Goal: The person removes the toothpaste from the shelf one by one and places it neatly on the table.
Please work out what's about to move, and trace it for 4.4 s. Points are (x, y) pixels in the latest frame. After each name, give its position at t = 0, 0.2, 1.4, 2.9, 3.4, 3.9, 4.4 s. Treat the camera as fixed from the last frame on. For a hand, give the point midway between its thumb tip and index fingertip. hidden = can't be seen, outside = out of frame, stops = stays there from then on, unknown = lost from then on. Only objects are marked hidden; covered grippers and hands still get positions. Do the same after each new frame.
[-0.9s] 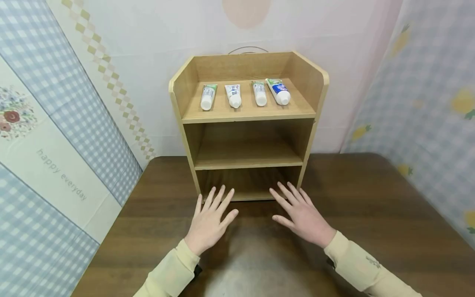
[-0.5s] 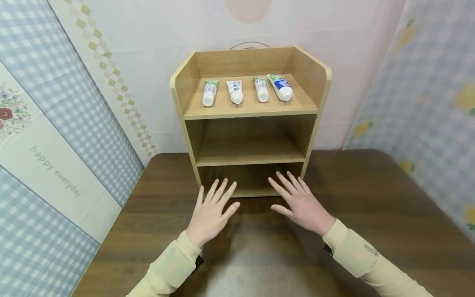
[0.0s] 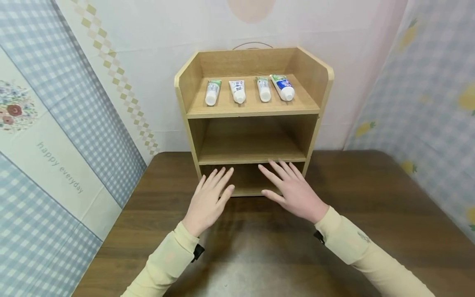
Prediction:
green and white toothpaste tube: (213, 92) (213, 92) (213, 92) (208, 94) (211, 96) (211, 103) (210, 104)
left hand: (235, 177) (220, 163) (188, 92) stops
right hand: (263, 179) (258, 171) (224, 123) (207, 108) (216, 102) (212, 107) (219, 116)

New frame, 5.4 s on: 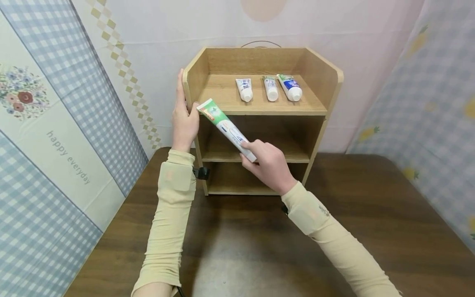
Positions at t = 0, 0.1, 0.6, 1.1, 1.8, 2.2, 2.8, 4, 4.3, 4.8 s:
green and white toothpaste tube: (228, 130) (232, 135) (243, 156) (259, 167) (279, 179) (296, 187) (318, 199) (331, 179) (324, 178) (315, 185)
right hand: (245, 151) (248, 155) (263, 166) (276, 175) (300, 185) (316, 192) (336, 200) (339, 178) (329, 180) (316, 190)

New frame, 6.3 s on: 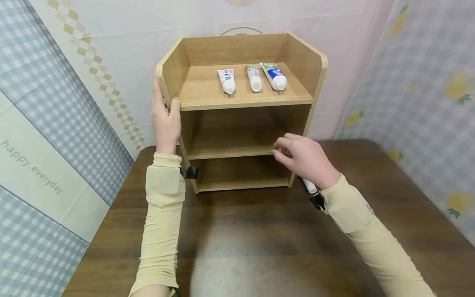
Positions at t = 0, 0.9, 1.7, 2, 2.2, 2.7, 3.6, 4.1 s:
white toothpaste tube with blue lettering: (227, 81) (227, 81) (228, 88) (228, 90) (230, 92) (237, 99) (251, 124) (257, 144)
right hand: (276, 152) (229, 99) (233, 92) (236, 98) (238, 102) (245, 114) (260, 142) (271, 156)

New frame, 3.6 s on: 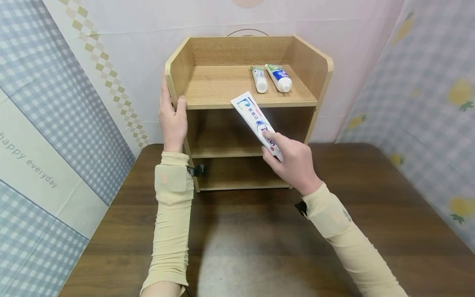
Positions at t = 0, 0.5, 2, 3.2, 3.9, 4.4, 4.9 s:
white toothpaste tube with blue lettering: (258, 124) (263, 143) (336, 164) (338, 183) (331, 186) (330, 184) (326, 176)
right hand: (267, 142) (277, 155) (347, 175) (344, 184) (332, 192) (332, 190) (327, 182)

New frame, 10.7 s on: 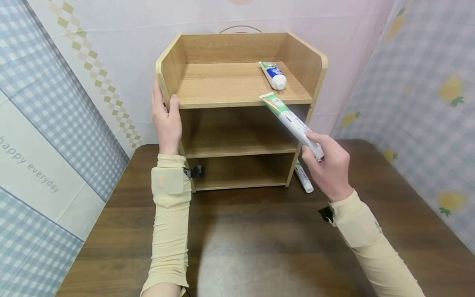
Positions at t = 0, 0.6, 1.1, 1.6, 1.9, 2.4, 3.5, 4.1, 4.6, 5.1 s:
green and white toothpaste tube: (292, 124) (308, 138) (330, 149) (343, 158) (346, 161) (353, 168) (351, 187) (350, 186) (348, 180) (347, 176)
right hand: (309, 140) (330, 154) (351, 164) (361, 172) (362, 174) (366, 175) (357, 196) (355, 196) (352, 189) (352, 185)

